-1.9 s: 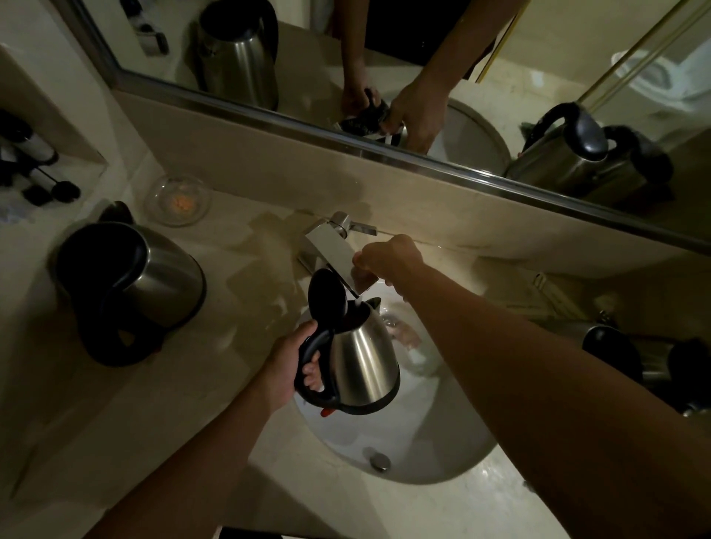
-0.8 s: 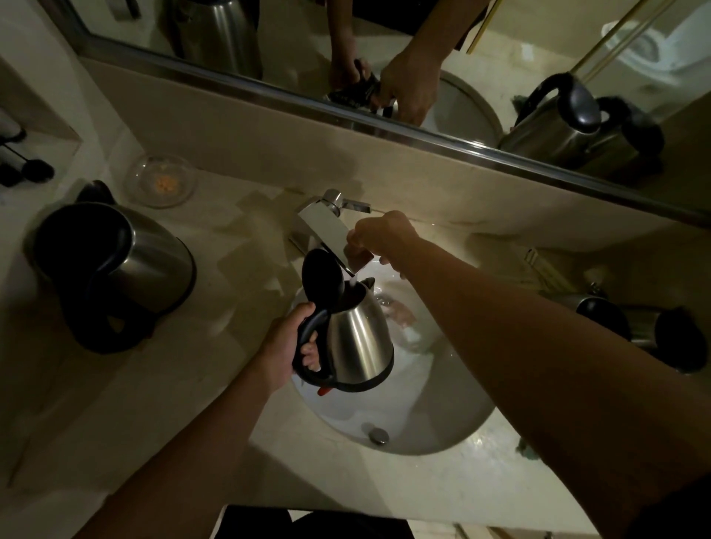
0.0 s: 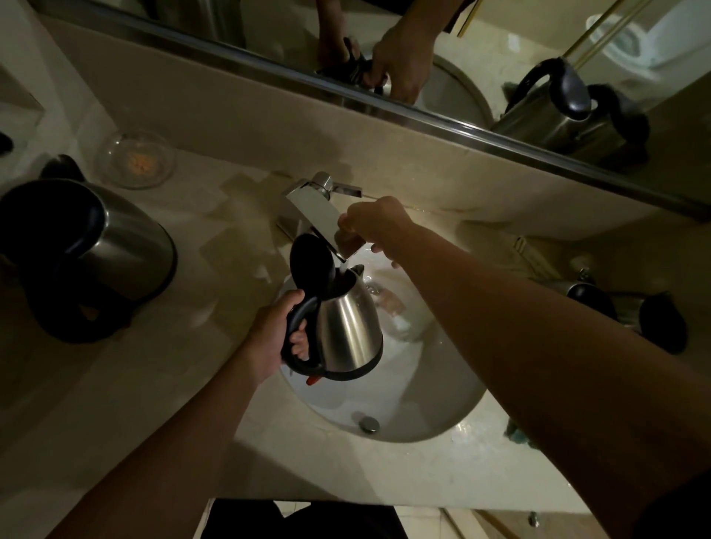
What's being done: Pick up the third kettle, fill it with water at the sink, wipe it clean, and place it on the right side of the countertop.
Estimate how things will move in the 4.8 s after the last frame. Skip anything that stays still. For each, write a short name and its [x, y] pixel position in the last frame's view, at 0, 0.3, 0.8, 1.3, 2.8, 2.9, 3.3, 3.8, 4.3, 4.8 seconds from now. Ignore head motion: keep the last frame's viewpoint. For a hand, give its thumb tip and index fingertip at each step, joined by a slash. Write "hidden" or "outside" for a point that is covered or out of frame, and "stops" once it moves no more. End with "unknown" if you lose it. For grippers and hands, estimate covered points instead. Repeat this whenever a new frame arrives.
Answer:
steel kettle with black lid and handle: [340, 322] [339, 323] [338, 322] [341, 324] [379, 473] [381, 471] [378, 475] [345, 479] [361, 475] [404, 501]
green cleaning cloth: [518, 433] [518, 433] [518, 433] [518, 433] [518, 433] [518, 433] [554, 423] [392, 423] [421, 429] [418, 466]
chrome faucet lever: [345, 190] [345, 190] [345, 190] [343, 187] [346, 204] stops
left hand: [307, 295]/[296, 326] [306, 295]/[296, 326] [306, 295]/[297, 326] [310, 300]/[298, 333] [365, 443]/[335, 501] [365, 446]/[334, 501] [367, 457]/[336, 500] [357, 460]/[334, 504] [374, 446]/[347, 493] [349, 435]/outside
right hand: [346, 221]/[352, 223] [349, 226]/[351, 235] [350, 226]/[352, 230] [344, 227]/[349, 194] [506, 417]/[510, 413] [511, 416]/[521, 409] [540, 453]/[529, 437] [351, 472]/[348, 412] [356, 481]/[410, 432] outside/[342, 479]

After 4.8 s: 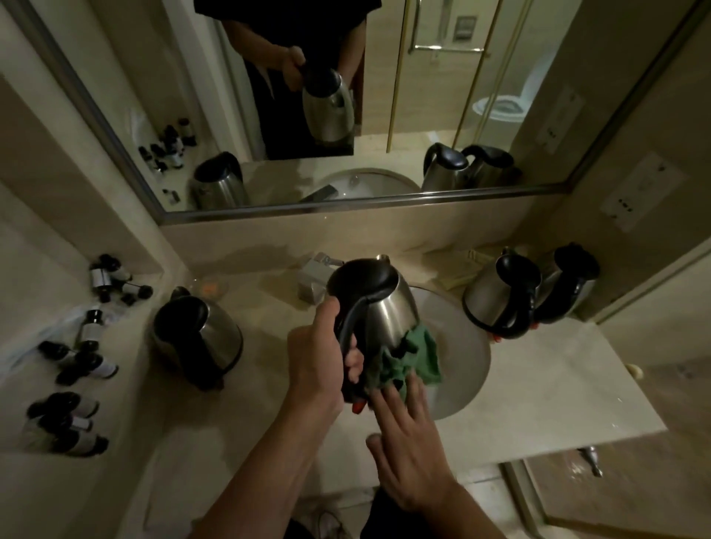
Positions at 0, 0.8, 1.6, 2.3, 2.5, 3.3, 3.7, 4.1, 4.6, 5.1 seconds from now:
steel kettle with black lid and handle: [370, 319] [313, 339] [309, 332] [297, 290] [312, 276] [340, 278] [339, 285] [343, 277] [361, 268] [349, 273]
green cleaning cloth: [409, 360] [367, 279] [368, 389] [363, 243] [383, 253] [401, 248] [405, 251] [395, 328] [414, 342] [403, 359]
left hand: [341, 300]/[355, 342] [269, 310]/[299, 362] [256, 315]/[279, 372] [255, 264]/[278, 314] [268, 253]/[295, 304] [269, 237]/[309, 299] [281, 249]/[314, 308] [280, 253]/[300, 314] [301, 257]/[320, 310] [292, 252]/[307, 311]
right hand: [369, 424]/[370, 381] [358, 349]/[363, 290] [377, 319]/[358, 288] [314, 335]/[342, 252] [347, 314]/[371, 257] [400, 294]/[391, 244] [395, 307]/[389, 255] [391, 280]/[369, 277] [392, 303]/[355, 297] [411, 311]/[350, 319]

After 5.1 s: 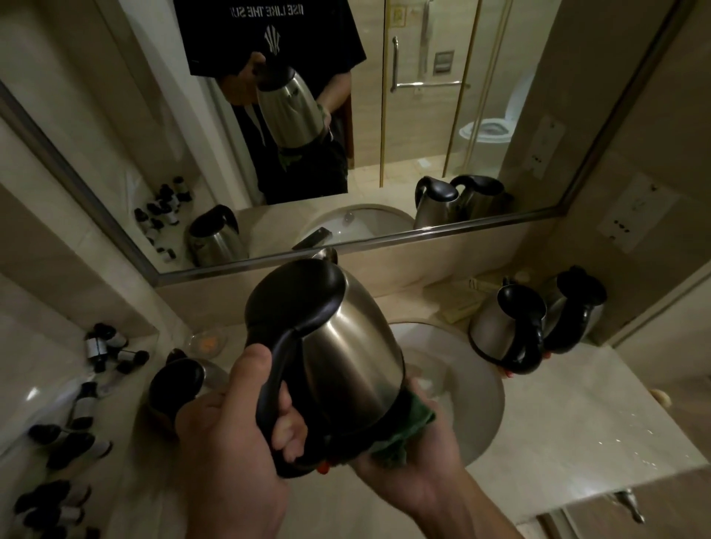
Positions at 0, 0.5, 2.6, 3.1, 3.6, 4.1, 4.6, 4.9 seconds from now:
steel kettle with black lid and handle: [329, 356] [314, 355] [343, 388] [372, 393] [298, 358] [258, 361] [254, 350] [271, 355]
green cleaning cloth: [402, 428] [357, 334] hidden hidden [307, 410] [5, 385] outside [108, 362]
left hand: [265, 342]/[287, 402] [256, 341]/[286, 391] [190, 373]/[230, 423] [182, 391]/[242, 434] [66, 409]/[176, 420] [152, 389]/[199, 418] [148, 381]/[199, 409] [154, 386]/[195, 407]
right hand: [407, 371]/[344, 384] [345, 407]/[351, 311] unknown

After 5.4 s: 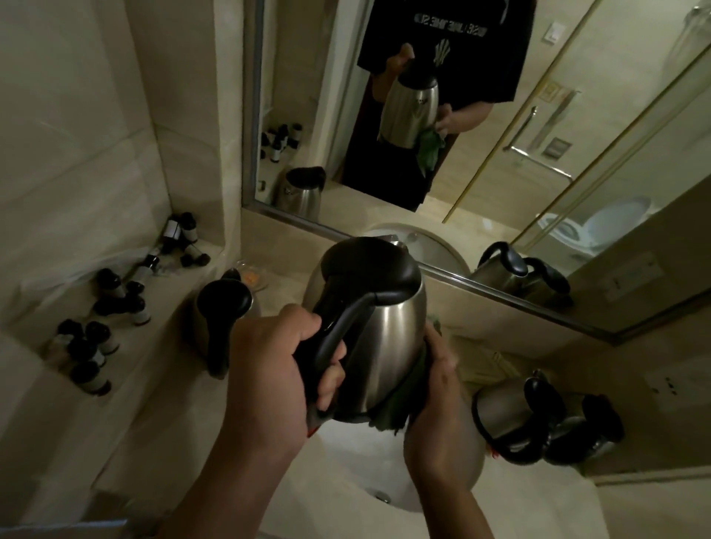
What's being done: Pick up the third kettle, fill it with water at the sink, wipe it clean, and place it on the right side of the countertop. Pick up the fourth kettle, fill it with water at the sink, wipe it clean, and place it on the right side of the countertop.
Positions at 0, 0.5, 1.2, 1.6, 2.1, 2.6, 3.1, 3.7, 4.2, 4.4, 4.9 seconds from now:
steel kettle with black lid and handle: [367, 328] [437, 400] [554, 532] [593, 531] [587, 522] stops
green cleaning cloth: [409, 391] [443, 468] outside outside outside outside outside outside outside outside outside
left hand: [320, 323]/[344, 359] [442, 413]/[434, 444] [597, 535]/outside outside [542, 470]/[531, 458] [329, 428]/[323, 414] [233, 343]/[213, 341] [269, 385]/[245, 376] outside outside outside
right hand: [424, 356]/[421, 324] [515, 443]/[491, 409] outside outside [589, 478]/[553, 486] [491, 446]/[444, 471] [410, 378]/[373, 401] [448, 437]/[411, 451] outside outside outside

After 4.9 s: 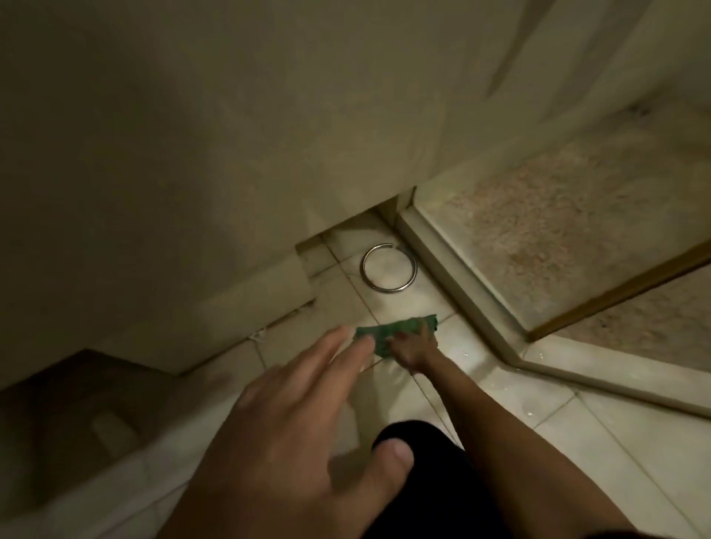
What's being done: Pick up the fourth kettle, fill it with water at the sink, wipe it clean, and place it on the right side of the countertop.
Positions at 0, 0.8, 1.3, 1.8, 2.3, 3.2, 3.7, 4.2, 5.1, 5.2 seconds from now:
green cleaning cloth: [397, 335] [415, 321] hidden outside outside hidden hidden hidden hidden hidden
left hand: [415, 471]/[399, 319] [480, 401]/[459, 318] unknown
right hand: [385, 334]/[387, 341] [448, 334]/[428, 325] unknown

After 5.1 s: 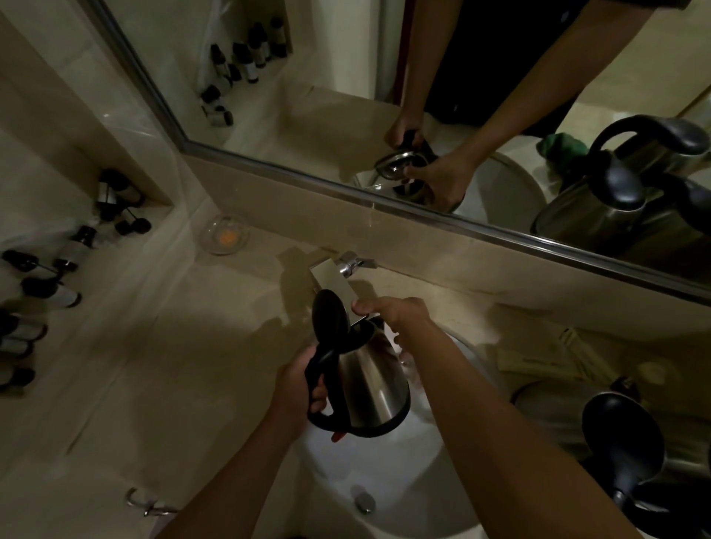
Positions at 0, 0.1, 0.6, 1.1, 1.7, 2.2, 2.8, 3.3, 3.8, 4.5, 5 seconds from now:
steel kettle with black lid and handle: [363, 378] [361, 379] [363, 383] [363, 376] [362, 376] [360, 376] [360, 382] [360, 380] [359, 381] [358, 388] [350, 390]
left hand: [316, 347]/[324, 375] [316, 348]/[324, 375] [316, 353]/[324, 380] [318, 350]/[325, 375] [314, 340]/[321, 377] [317, 347]/[322, 374] [316, 351]/[323, 378] [315, 349]/[323, 375] [316, 349]/[319, 376] [313, 356]/[318, 382] [313, 357]/[315, 387]
right hand: [350, 304]/[387, 308] [344, 303]/[382, 311] [344, 303]/[377, 317] [346, 304]/[380, 309] [350, 302]/[379, 307] [344, 298]/[384, 282] [342, 302]/[371, 260] [342, 304]/[371, 264] [343, 304]/[373, 263] [342, 304]/[377, 261] [344, 303]/[362, 270]

